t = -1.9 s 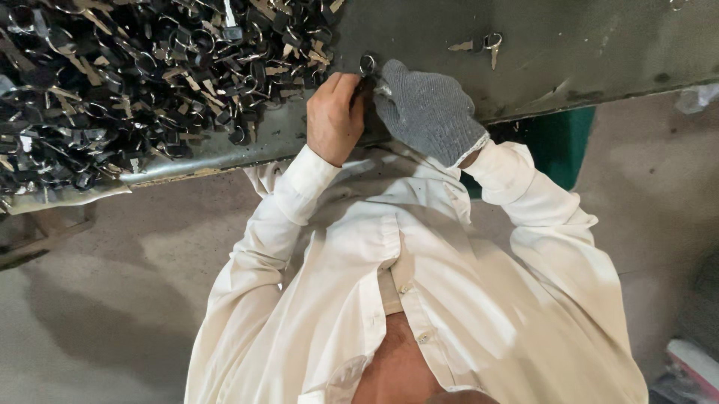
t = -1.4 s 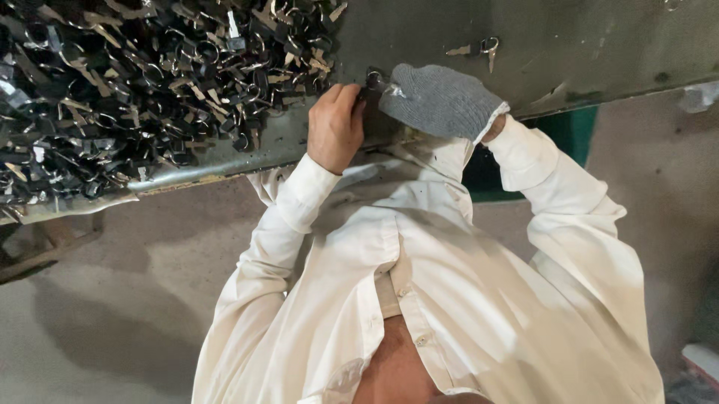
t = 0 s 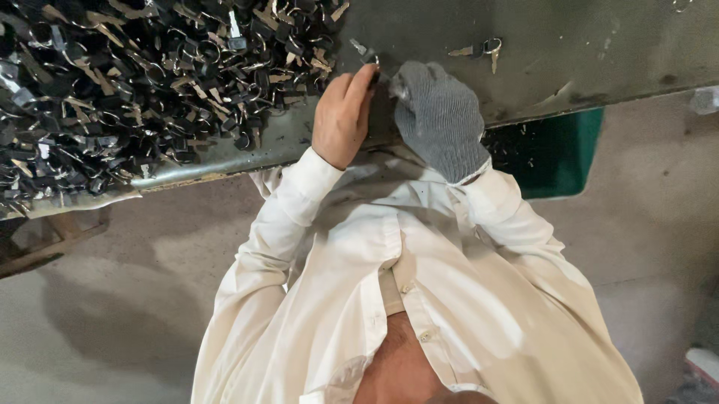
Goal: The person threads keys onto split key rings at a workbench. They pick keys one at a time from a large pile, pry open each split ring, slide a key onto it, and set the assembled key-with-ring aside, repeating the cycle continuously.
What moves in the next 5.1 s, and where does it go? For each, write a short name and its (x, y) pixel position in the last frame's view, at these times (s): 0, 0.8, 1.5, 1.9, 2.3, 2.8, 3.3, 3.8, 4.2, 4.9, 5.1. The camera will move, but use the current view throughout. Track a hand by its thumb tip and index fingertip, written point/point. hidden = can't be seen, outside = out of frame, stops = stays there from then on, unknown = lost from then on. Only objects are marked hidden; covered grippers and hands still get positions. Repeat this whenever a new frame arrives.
small blade tool with wrapped handle: (398, 89) (385, 90) (408, 77) (438, 59) (416, 60) (392, 88) (392, 99) (386, 101) (396, 107) (394, 99) (417, 81)
black-headed keys on split ring: (371, 65) (368, 67) (394, 61) (465, 21) stops
black-headed keys on split ring: hidden hidden hidden (319, 49) (388, 71) (382, 72) (376, 73) (376, 71) (385, 90) (380, 80) (392, 89)
left hand: (366, 95)/(370, 66) (361, 97)/(365, 82) (338, 78)/(341, 41) (327, 81)/(334, 54) (371, 97)/(382, 76) (363, 100)/(366, 81) (363, 99)/(364, 73) (362, 98)/(365, 71) (371, 104)/(379, 75) (372, 99)/(371, 68) (378, 105)/(389, 79)
right hand: (398, 102)/(407, 77) (383, 100)/(400, 89) (400, 94)/(416, 65) (420, 74)/(441, 42) (403, 80)/(422, 45) (388, 97)/(399, 82) (389, 107)/(397, 83) (386, 112)/(396, 85) (385, 114)/(401, 90) (384, 110)/(397, 87) (390, 97)/(412, 70)

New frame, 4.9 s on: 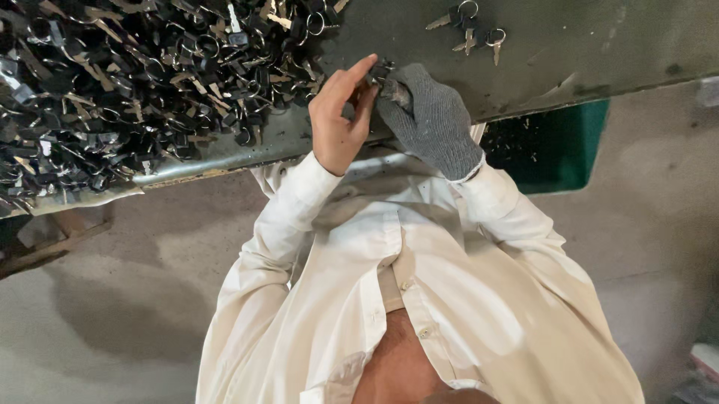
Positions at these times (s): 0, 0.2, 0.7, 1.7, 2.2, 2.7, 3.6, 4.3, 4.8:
small blade tool with wrapped handle: (394, 92) (418, 74) (412, 67) (388, 84) (397, 84) (397, 101) (408, 62) (451, 28) (436, 44)
black-headed keys on split ring: (380, 73) (393, 82) (388, 77) (380, 63) (375, 65) (383, 83) (388, 59) outside (480, 10)
left hand: (372, 92)/(371, 61) (378, 98)/(389, 72) (369, 97)/(377, 80) (363, 82)/(361, 72) (362, 94)/(363, 63) (377, 95)/(383, 65) (364, 93)/(370, 64) (312, 62)/(316, 26) (330, 56)/(333, 22)
right hand: (385, 103)/(398, 80) (390, 90)/(413, 62) (402, 87)/(422, 60) (386, 95)/(407, 80) (391, 99)/(413, 81) (382, 110)/(399, 85) (394, 73)/(413, 56) (429, 49)/(454, 13) (414, 65)/(439, 25)

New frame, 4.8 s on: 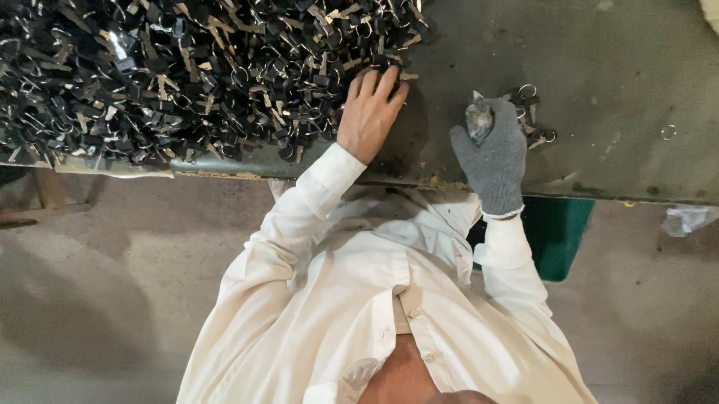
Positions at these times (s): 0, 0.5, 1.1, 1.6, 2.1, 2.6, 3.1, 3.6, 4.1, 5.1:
small blade tool with wrapped handle: (480, 118) (460, 131) (430, 140) (429, 144) (428, 142) (429, 140) (438, 145) (456, 137) (436, 141) (431, 147)
black-headed keys on split ring: (383, 67) (433, 132) (425, 118) (426, 125) (426, 121) (423, 124) (429, 128) (434, 146) (433, 123) (431, 112)
left hand: (392, 105)/(403, 81) (423, 138)/(425, 131) (409, 141)/(411, 131) (399, 149)/(407, 140) (402, 146)/(408, 132) (402, 142)/(412, 119) (418, 140)/(428, 118) (421, 152)/(435, 133) (408, 142)/(413, 129) (408, 140)/(421, 115)
right hand: (458, 129)/(486, 105) (436, 141)/(458, 115) (426, 150)/(440, 140) (425, 157)/(441, 147) (424, 148)/(436, 139) (424, 150)/(440, 138) (426, 148)/(440, 131) (437, 154)/(451, 129) (429, 147)/(446, 136) (427, 158)/(439, 139)

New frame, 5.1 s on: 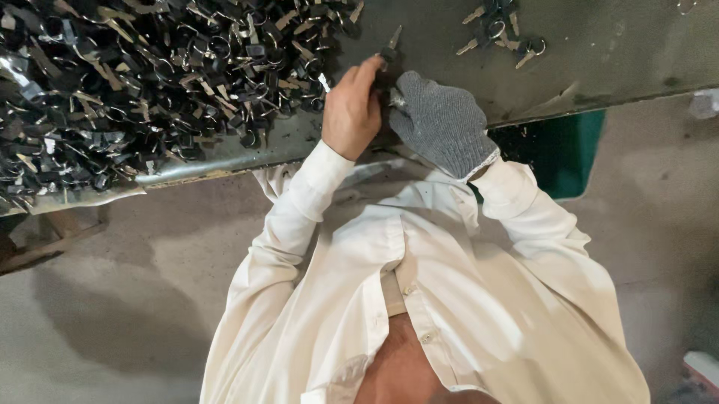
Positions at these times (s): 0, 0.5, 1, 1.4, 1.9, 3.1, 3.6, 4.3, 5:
small blade tool with wrapped handle: (397, 99) (407, 95) (426, 81) (425, 81) (403, 93) (402, 96) (427, 76) (396, 91) (395, 86)
black-headed keys on split ring: (386, 57) (384, 72) (421, 49) (475, 14) stops
black-headed keys on split ring: hidden hidden hidden (378, 67) (384, 74) (388, 78) (403, 78) (388, 68) (390, 69)
left hand: (371, 95)/(378, 63) (383, 93)/(381, 66) (353, 58)/(363, 22) (389, 70)/(371, 67) (380, 90)/(370, 81) (377, 89)/(384, 65) (379, 105)/(391, 73) (371, 98)/(371, 79) (370, 100)/(374, 86)
right hand: (394, 113)/(403, 88) (395, 106)/(411, 86) (412, 89)/(431, 61) (415, 97)/(431, 60) (399, 105)/(413, 83) (392, 105)/(404, 80) (401, 99)/(426, 62) (391, 102)/(406, 86) (397, 96)/(409, 82)

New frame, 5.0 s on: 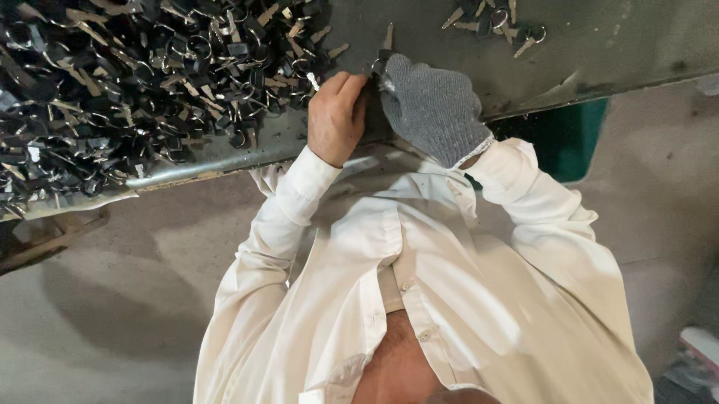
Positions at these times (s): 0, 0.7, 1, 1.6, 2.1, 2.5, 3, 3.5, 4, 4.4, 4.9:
small blade tool with wrapped handle: (385, 83) (383, 88) (380, 104) (379, 102) (399, 84) (387, 81) (394, 82) (383, 110) (371, 101) (375, 99) (379, 96)
black-headed keys on split ring: hidden hidden hidden hidden hidden hidden hidden (340, 76) (344, 85) (355, 84) (355, 70)
left hand: (361, 98)/(364, 83) (360, 94)/(359, 78) (356, 100)/(355, 74) (355, 101)/(361, 69) (365, 107)/(368, 73) (287, 94)/(273, 53) (331, 104)/(322, 68) (344, 101)/(341, 91) (345, 114)/(342, 102) (354, 114)/(355, 98) (351, 101)/(352, 90)
right hand: (388, 93)/(400, 78) (384, 95)/(395, 82) (383, 107)/(395, 94) (375, 116)/(384, 88) (380, 95)/(396, 73) (384, 96)/(389, 63) (376, 100)/(392, 65) (375, 118)/(386, 99) (374, 116)/(375, 104) (369, 118)/(383, 103) (376, 104)/(389, 90)

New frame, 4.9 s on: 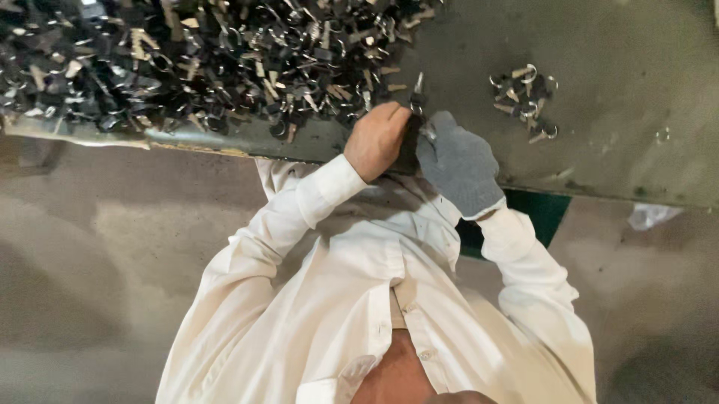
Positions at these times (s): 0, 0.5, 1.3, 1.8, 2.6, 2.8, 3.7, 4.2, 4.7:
small blade tool with wrapped handle: (428, 132) (428, 130) (426, 123) (434, 132) (428, 144) (427, 136) (447, 138) (433, 129) (431, 139)
black-headed keys on split ring: (415, 105) (423, 108) (423, 109) (421, 102) (427, 108) (426, 109) (437, 113) stops
left hand: (399, 129)/(405, 120) (400, 128)/(409, 117) (402, 133)/(409, 123) (403, 129)/(423, 99) (408, 133)/(420, 109) (402, 139)/(419, 114) (425, 125)/(417, 121) (406, 134)/(411, 125) (405, 135)/(420, 117)
right hand: (423, 138)/(438, 130) (432, 137)/(444, 128) (425, 132)/(440, 122) (426, 139)/(445, 129) (426, 155)/(438, 140) (423, 144)/(436, 133) (437, 142)/(453, 131) (434, 136)/(444, 125) (432, 151)/(443, 138)

